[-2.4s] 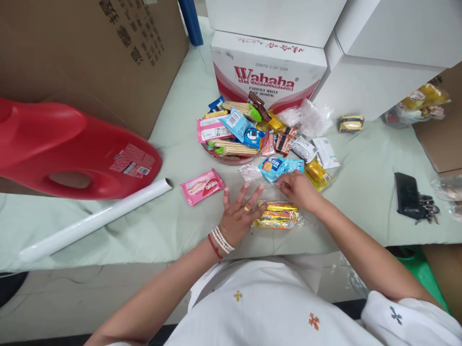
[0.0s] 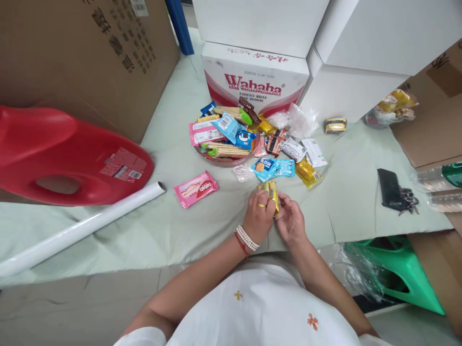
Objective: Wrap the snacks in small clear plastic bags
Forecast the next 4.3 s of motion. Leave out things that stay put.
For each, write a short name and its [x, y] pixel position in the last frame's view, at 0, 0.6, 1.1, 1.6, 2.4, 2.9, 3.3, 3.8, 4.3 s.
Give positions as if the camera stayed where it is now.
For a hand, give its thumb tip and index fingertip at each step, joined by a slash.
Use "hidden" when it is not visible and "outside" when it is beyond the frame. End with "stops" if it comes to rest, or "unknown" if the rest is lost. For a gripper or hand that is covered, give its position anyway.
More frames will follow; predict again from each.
bunch of yellow snack sticks: [271, 198] [274, 209] [313, 165] [351, 122] [344, 135] stops
clear plastic bag: [271, 198] [275, 208] [314, 164] [351, 121] [344, 135] stops
clear plastic bag: [301, 121] [301, 121] [301, 121] [301, 121] [303, 124] [301, 164] [276, 209] [265, 214] [263, 205]
left hand: [272, 208]/[278, 206] [281, 209]/[273, 196] unknown
right hand: [281, 197]/[277, 195] [279, 210]/[278, 201] unknown

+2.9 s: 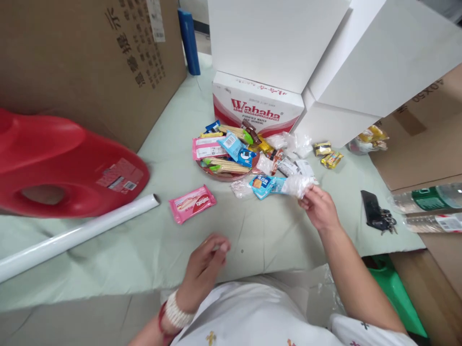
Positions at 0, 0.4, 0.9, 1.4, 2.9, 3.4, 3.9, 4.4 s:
clear plastic bag: [297, 185] [274, 228] [264, 232] [262, 223] [269, 235] [275, 228] [277, 231] [276, 227]
left hand: [224, 245]/[230, 253] [267, 220]/[262, 225] [260, 223]/[252, 229] [223, 207]/[220, 215] [255, 225]/[252, 230] [268, 238]/[266, 243] [264, 240]/[257, 244] [258, 222]/[250, 219]
right hand: [304, 190]/[304, 192] [284, 229]/[287, 235] [270, 240]/[270, 229] [306, 242]/[301, 243] [283, 220]/[282, 225] [288, 219]/[289, 223] stops

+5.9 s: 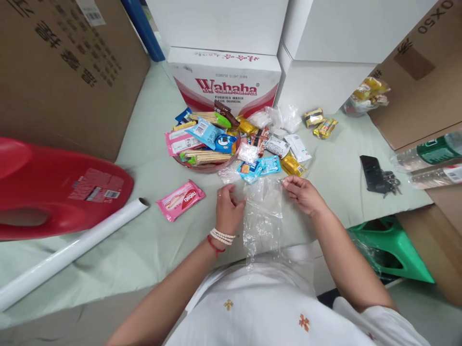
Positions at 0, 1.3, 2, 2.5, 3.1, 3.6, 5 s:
clear plastic bag: [263, 216] [245, 187] [251, 196] [257, 189] [260, 195] [274, 201] [254, 208]
bunch of light blue snack packets: [259, 168] [259, 168] [259, 168] [259, 168] [259, 168] [259, 168] [246, 174]
left hand: [242, 199]/[237, 189] [215, 187]/[211, 193] [243, 176]/[245, 186] [232, 188]/[237, 200] [227, 208]/[217, 196] [242, 232]/[251, 211] [245, 234]/[249, 219]
right hand: [283, 183]/[286, 185] [289, 175]/[295, 178] [290, 202]/[292, 206] [303, 173]/[297, 181] [293, 194]/[295, 190] [316, 183]/[314, 184] [248, 175]/[238, 169]

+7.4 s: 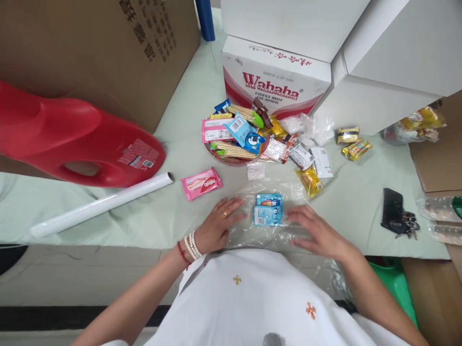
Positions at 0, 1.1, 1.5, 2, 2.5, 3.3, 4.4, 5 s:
clear plastic bag: [269, 213] [272, 198] [266, 204] [269, 206] [275, 206] [283, 204] [365, 168] [370, 167]
bunch of light blue snack packets: [268, 210] [268, 210] [267, 208] [264, 210] [271, 206] [280, 203] [365, 168] [370, 167]
pink Nabati wafer packet: [201, 184] [201, 184] [201, 184] [201, 184] [201, 184] [201, 184] [201, 181] [248, 188]
left hand: [226, 230]/[248, 215] [238, 197]/[249, 187] [247, 202]/[259, 198] [242, 198]/[240, 189] [270, 212]/[280, 212] [275, 212]/[276, 204] [207, 197]/[202, 182] [234, 205]/[243, 198]
right hand: [290, 239]/[282, 220] [280, 184]/[280, 174] [273, 203]/[266, 202] [273, 222]/[260, 215] [281, 221]/[269, 219] [284, 204]/[275, 201] [372, 175]/[378, 169] [269, 170]/[264, 170]

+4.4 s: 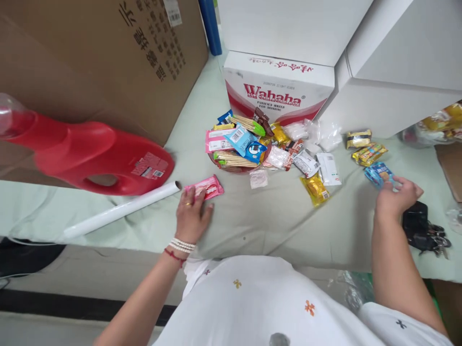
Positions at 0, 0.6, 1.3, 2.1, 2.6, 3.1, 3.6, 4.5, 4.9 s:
pink Nabati wafer packet: [204, 190] [250, 198] stops
clear plastic bag: [258, 179] [263, 175] [281, 212] [253, 239] [223, 232] [225, 223] [225, 219] [271, 203] [269, 218]
translucent pink plastic basket: [239, 154] [239, 154] [239, 154] [239, 154] [235, 154] [247, 140] [265, 108] [374, 200] [373, 202]
pile of assorted snack packets: [240, 139] [240, 139] [240, 139] [240, 139] [238, 140] [254, 137] [257, 145] stops
left hand: [210, 205]/[206, 191] [235, 214]/[244, 207] [279, 210]/[270, 211] [248, 216]/[244, 225] [209, 217]/[208, 224] [214, 208]/[212, 213] [211, 206]/[209, 214] [266, 212]/[260, 207] [266, 215]/[262, 210]
right hand: [387, 184]/[394, 176] [272, 178]/[267, 178] [298, 210]/[298, 215] [266, 182]/[264, 172] [246, 172]/[250, 166] [271, 143]/[272, 146] [308, 110]/[300, 121] [356, 228]/[354, 222] [281, 224]/[277, 221]

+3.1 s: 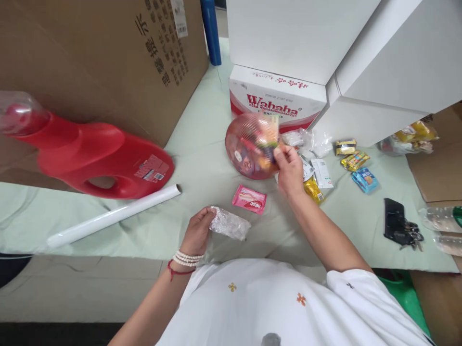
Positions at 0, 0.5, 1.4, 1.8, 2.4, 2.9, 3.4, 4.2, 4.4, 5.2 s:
clear plastic bag: [230, 224] [230, 220] [274, 203] [272, 217] [286, 214] [291, 227] [294, 226] [271, 217] [278, 222] [286, 234]
translucent pink plastic basket: [253, 145] [267, 117] [362, 201] stops
left hand: [220, 209]/[216, 215] [218, 208]/[213, 216] [271, 211]/[264, 208] [271, 215]/[265, 211] [267, 210]/[264, 215] [265, 219]/[258, 223] [298, 225]/[287, 227] [267, 222]/[259, 221] [271, 227]/[262, 227] [292, 204]/[284, 209]
right hand: [276, 148]/[275, 151] [306, 121]/[299, 129] [348, 225]/[346, 221] [284, 223]/[280, 221] [308, 207]/[308, 211] [329, 215]/[328, 216] [312, 246]/[308, 245] [304, 216]/[302, 221] [287, 220]/[286, 216] [303, 226]/[301, 228]

